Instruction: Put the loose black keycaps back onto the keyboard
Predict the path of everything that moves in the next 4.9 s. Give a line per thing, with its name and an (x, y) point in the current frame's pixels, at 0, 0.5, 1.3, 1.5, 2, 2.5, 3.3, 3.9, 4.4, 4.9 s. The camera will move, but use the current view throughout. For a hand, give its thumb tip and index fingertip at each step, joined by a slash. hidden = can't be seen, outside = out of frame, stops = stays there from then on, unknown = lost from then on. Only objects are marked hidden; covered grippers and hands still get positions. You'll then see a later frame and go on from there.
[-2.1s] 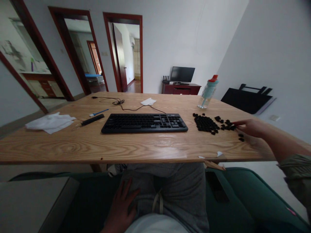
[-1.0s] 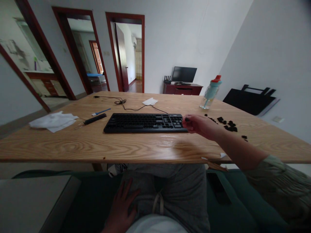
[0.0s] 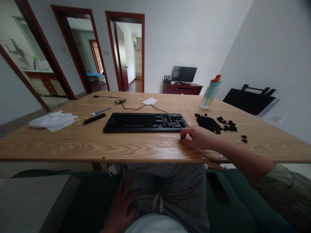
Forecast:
black keycap: (183, 138) (180, 128) (177, 117) (177, 117) (174, 116) (172, 118) hidden hidden hidden hidden
black keycap: (244, 137) (244, 137) (244, 137) (244, 137) (244, 137) (244, 137) (244, 137) (244, 137) (244, 137) (235, 123)
right hand: (183, 141)/(182, 140) (181, 130)/(179, 130) (177, 117)/(176, 118) (177, 118)/(176, 118) (175, 115)/(174, 116) (172, 120)/(172, 119) unknown

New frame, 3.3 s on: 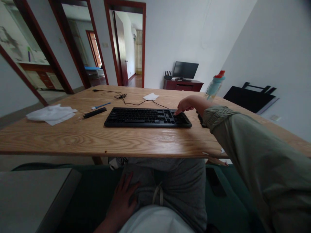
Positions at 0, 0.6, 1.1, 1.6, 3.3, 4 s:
black keycap: (245, 133) (245, 133) (245, 133) (237, 120) hidden hidden

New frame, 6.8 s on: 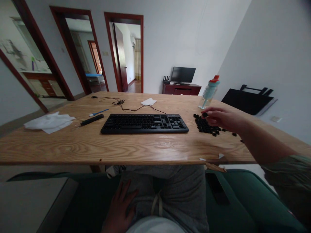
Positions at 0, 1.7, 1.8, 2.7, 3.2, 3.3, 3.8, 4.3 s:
black keycap: (205, 115) (200, 129) (215, 133) hidden hidden hidden hidden hidden
black keycap: hidden hidden hidden hidden (213, 111) (197, 115) (176, 115) (193, 131)
right hand: (207, 114)/(203, 114) (201, 133)/(204, 130) (216, 135)/(220, 133) unknown

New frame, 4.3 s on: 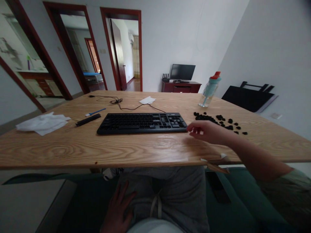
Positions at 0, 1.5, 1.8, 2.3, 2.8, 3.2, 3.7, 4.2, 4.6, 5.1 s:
black keycap: (193, 131) hidden hidden hidden hidden hidden (175, 130) (168, 138) stops
black keycap: (219, 117) (216, 116) (213, 109) (203, 123) (182, 140) (163, 140) (166, 139) (161, 141) stops
left hand: (126, 208)/(134, 194) (127, 208)/(135, 194) (126, 208)/(135, 193) (127, 207)/(135, 194) (127, 209)/(135, 194) (138, 170)/(146, 163) (164, 142)/(165, 140) (161, 137)/(163, 136) (158, 144)/(165, 141) (162, 147)/(161, 141)
right hand: (192, 135)/(190, 133) (214, 115)/(214, 115) (214, 108)/(209, 107) (202, 122)/(194, 123) (184, 144)/(178, 143) (168, 141)/(159, 133) (170, 141)/(168, 139) (170, 137)/(172, 139) (173, 140)/(167, 137) (171, 142)/(170, 138)

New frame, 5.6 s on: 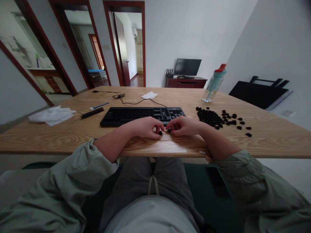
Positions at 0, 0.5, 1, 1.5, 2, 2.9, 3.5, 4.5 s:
black keycap: (160, 133) (161, 132) (164, 113) (165, 117) stops
left hand: (160, 138)/(163, 134) (159, 135)/(162, 133) (164, 117)/(165, 113) (165, 118)/(166, 118) stops

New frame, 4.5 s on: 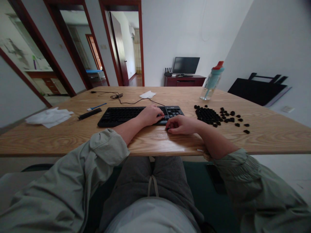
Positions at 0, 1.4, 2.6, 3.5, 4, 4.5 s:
left hand: (163, 117)/(163, 118) (163, 117)/(164, 118) (163, 117)/(163, 119) (161, 117)/(164, 118) (157, 115)/(160, 114) (148, 108)/(150, 108)
right hand: (170, 133)/(166, 131) (169, 133)/(166, 132) (169, 133)/(166, 132) (169, 119)/(164, 117) (164, 118)/(162, 116) (165, 118)/(162, 117)

